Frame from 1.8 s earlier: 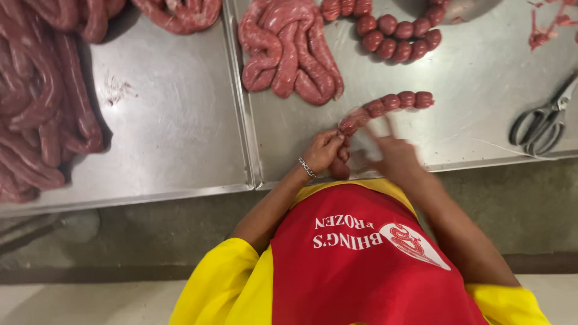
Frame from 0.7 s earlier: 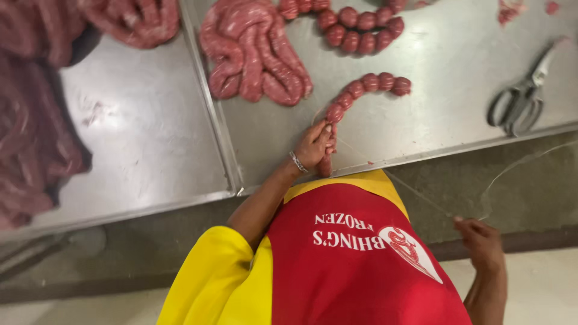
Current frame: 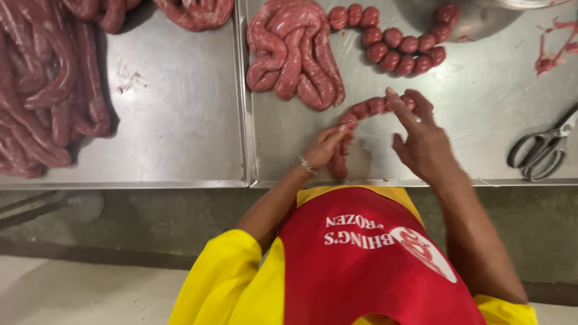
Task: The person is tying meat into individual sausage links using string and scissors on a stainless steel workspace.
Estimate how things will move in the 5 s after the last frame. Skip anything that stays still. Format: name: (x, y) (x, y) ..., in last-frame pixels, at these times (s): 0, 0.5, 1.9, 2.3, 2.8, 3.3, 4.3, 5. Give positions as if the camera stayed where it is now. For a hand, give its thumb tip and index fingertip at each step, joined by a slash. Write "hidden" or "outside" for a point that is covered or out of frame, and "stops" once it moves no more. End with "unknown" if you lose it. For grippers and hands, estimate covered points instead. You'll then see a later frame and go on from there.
chain of tied sausage links: (363, 109) (375, 92) (381, 98) (371, 102) (364, 101) (375, 107) (401, 122) (399, 119)
thin white string: (483, 181) (480, 214) hidden (347, 154) (371, 150) (375, 159) (385, 180) (415, 202)
left hand: (345, 129)/(352, 137) (355, 126)/(360, 134) (351, 141)/(359, 127) (321, 144)/(339, 139) (313, 138)/(326, 153) (336, 153)/(347, 159) (362, 147)/(362, 163) (361, 145)/(359, 158)
right hand: (389, 145)/(378, 109) (494, 230)/(491, 224) (351, 165)/(348, 172) (358, 165)/(364, 151) (454, 173)/(449, 174) (450, 161)/(471, 131) (401, 212)/(394, 197) (441, 230)/(442, 239)

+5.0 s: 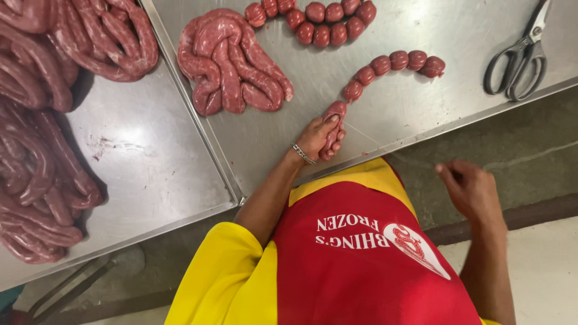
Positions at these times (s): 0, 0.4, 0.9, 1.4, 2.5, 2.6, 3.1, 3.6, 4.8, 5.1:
chain of tied sausage links: (365, 76) (368, 78) (368, 75) (364, 74) (373, 73) (365, 76) (367, 68) (378, 78) (384, 77) (383, 73)
thin white string: (406, 158) (439, 160) (409, 169) (410, 169) hidden hidden hidden hidden (438, 183) (461, 166)
left hand: (335, 117)/(338, 131) (334, 124)/(340, 132) (331, 121)/(334, 126) (330, 124)/(334, 130) (334, 124)/(338, 131) (337, 123)/(340, 134) (342, 122)/(349, 132) (340, 129)/(347, 123) (331, 117)/(332, 124) (333, 119)/(334, 125)
right hand: (440, 179)/(445, 187) (476, 175)/(479, 170) (444, 189)/(441, 187) (444, 187)/(442, 183) (423, 90)/(449, 56) (423, 74)/(433, 32) (419, 47)/(410, 19) (350, 134)/(322, 116) (481, 201)/(476, 198) (466, 122)/(486, 83)

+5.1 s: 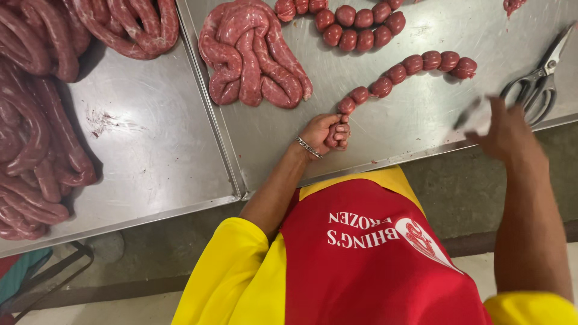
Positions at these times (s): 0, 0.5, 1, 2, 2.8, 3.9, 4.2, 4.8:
chain of tied sausage links: (396, 75) (389, 73) (387, 73) (379, 70) (381, 71) (368, 79) (369, 78) (374, 75)
thin white string: (458, 175) (536, 124) (436, 201) hidden hidden (355, 135) stops
left hand: (341, 116)/(343, 121) (335, 111)/(339, 117) (334, 108)/(337, 112) (326, 103)/(344, 98) (333, 139)/(346, 139) (324, 135)/(328, 135) (326, 131)/(327, 136) (330, 114)/(335, 128)
right hand: (468, 133)/(490, 97) (378, 145)/(369, 120) (479, 228)/(475, 220) (345, 149)/(346, 127) (349, 148)/(336, 143) (351, 171)/(356, 174) (352, 169)/(357, 176) (374, 139)/(373, 129)

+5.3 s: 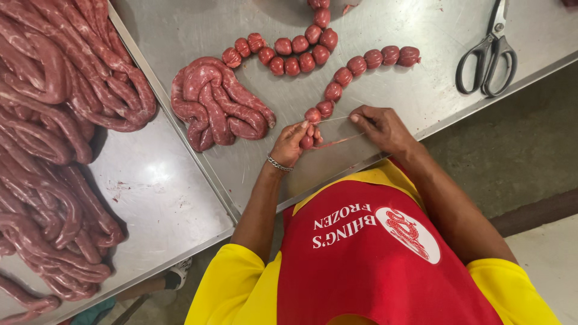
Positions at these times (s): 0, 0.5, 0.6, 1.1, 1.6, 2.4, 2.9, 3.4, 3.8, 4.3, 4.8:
chain of tied sausage links: (350, 70) (340, 72) (339, 68) (350, 71) (350, 71) (342, 68) (342, 69) (340, 73) (341, 74) (348, 68) (351, 63)
thin white string: (336, 119) (343, 101) (344, 97) (359, 85) (364, 91) (358, 127) (354, 150) (355, 152) (340, 161) (332, 159) (330, 159)
black-handled scissors: (492, 47) (492, 47) (492, 47) (492, 47) (492, 47) (492, 47) (492, 47) (492, 47) (489, 62) (492, 42) (355, 139)
small lump of sausage meat: (307, 142) (294, 149) (281, 159) (255, 153) hidden hidden hidden hidden hidden hidden hidden
left hand: (306, 122)/(310, 136) (289, 136)/(292, 146) (274, 146)/(280, 153) (239, 142)/(248, 139) unknown
right hand: (354, 120)/(353, 121) (360, 93)/(360, 94) (362, 85)/(364, 87) (373, 80)/(374, 82) (380, 85)/(382, 85) (383, 119)/(379, 107) (319, 15)/outside outside (494, 90)/(514, 82) (486, 83)/(510, 77) (374, 158)/(394, 131)

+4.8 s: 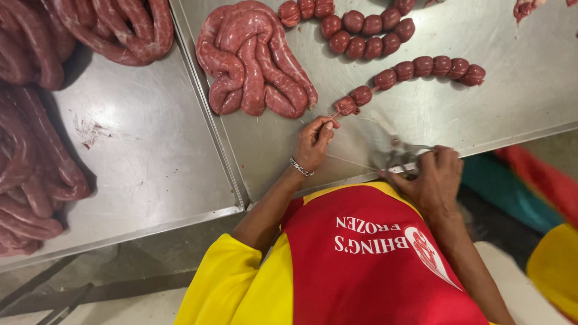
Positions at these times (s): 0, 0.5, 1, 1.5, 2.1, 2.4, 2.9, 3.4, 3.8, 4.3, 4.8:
chain of tied sausage links: (404, 70) (404, 68) (411, 65) (421, 63) (390, 25) outside outside stops
thin white string: (348, 161) (340, 155) (348, 158) (350, 157) (352, 156) (353, 155) (324, 141) (314, 115) (326, 128) (324, 162) (388, 137)
black-handled scissors: (397, 152) (367, 139) (500, 116) (510, 105) stops
left hand: (332, 124)/(337, 129) (332, 123)/(338, 128) (330, 120)/(335, 126) (335, 121)/(339, 124) (338, 119)/(343, 122) (333, 117)/(340, 120) (301, 118)/(312, 114) (337, 142)/(345, 141) (326, 138)/(334, 134) (307, 136)/(316, 132) (257, 96)/(259, 89)
right hand: (392, 172)/(422, 152) (374, 162)/(394, 146) (484, 132)/(497, 145) (440, 91)/(446, 45) (405, 44)/(396, 5) outside (335, 139)/(333, 141) (322, 136)/(312, 119) (324, 153)/(317, 125) (357, 143)/(346, 125) (410, 122)/(454, 98)

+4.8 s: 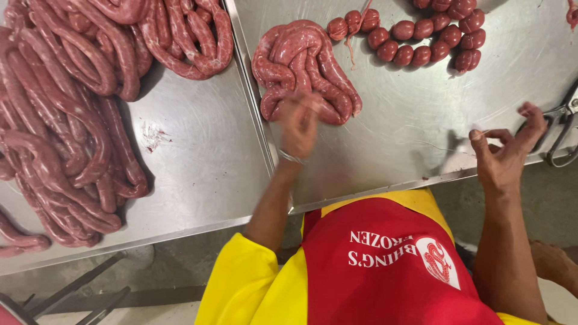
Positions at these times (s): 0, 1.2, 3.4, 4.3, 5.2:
thin white string: (447, 149) (408, 147) (517, 211) (550, 217) hidden
long coiled untied sausage: (303, 70) (310, 77) (330, 132) stops
left hand: (317, 107)/(318, 100) (289, 49)/(266, 31) (378, 185)/(382, 175) (386, 194)/(381, 177) (420, 178)/(435, 161)
right hand: (474, 134)/(526, 110) (445, 154)/(518, 135) outside outside (490, 199)/(543, 158)

